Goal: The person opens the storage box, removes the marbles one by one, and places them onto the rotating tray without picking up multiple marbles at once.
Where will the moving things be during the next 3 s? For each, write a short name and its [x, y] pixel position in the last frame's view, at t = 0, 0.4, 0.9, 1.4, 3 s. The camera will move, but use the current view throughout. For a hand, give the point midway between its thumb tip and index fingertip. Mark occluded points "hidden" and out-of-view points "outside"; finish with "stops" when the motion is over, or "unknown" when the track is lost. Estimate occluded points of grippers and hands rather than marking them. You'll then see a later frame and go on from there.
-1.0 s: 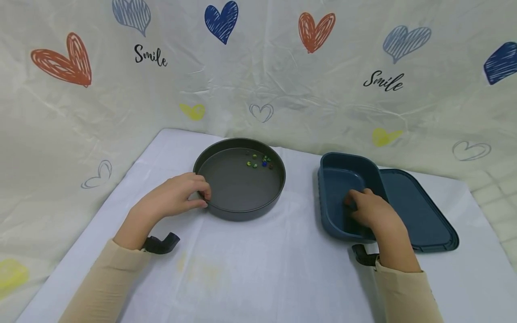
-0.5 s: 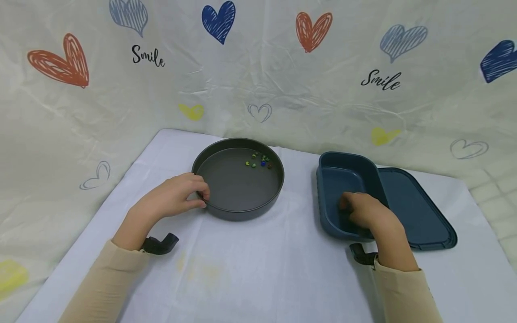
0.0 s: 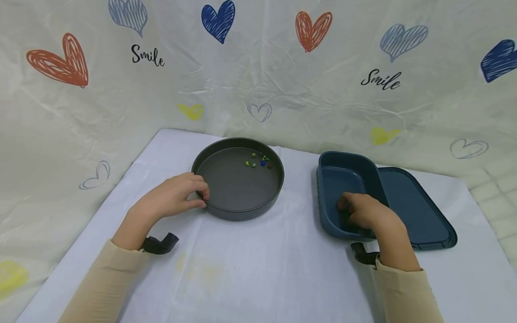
right hand: [352, 216] [352, 219] [348, 218] [342, 204] unknown

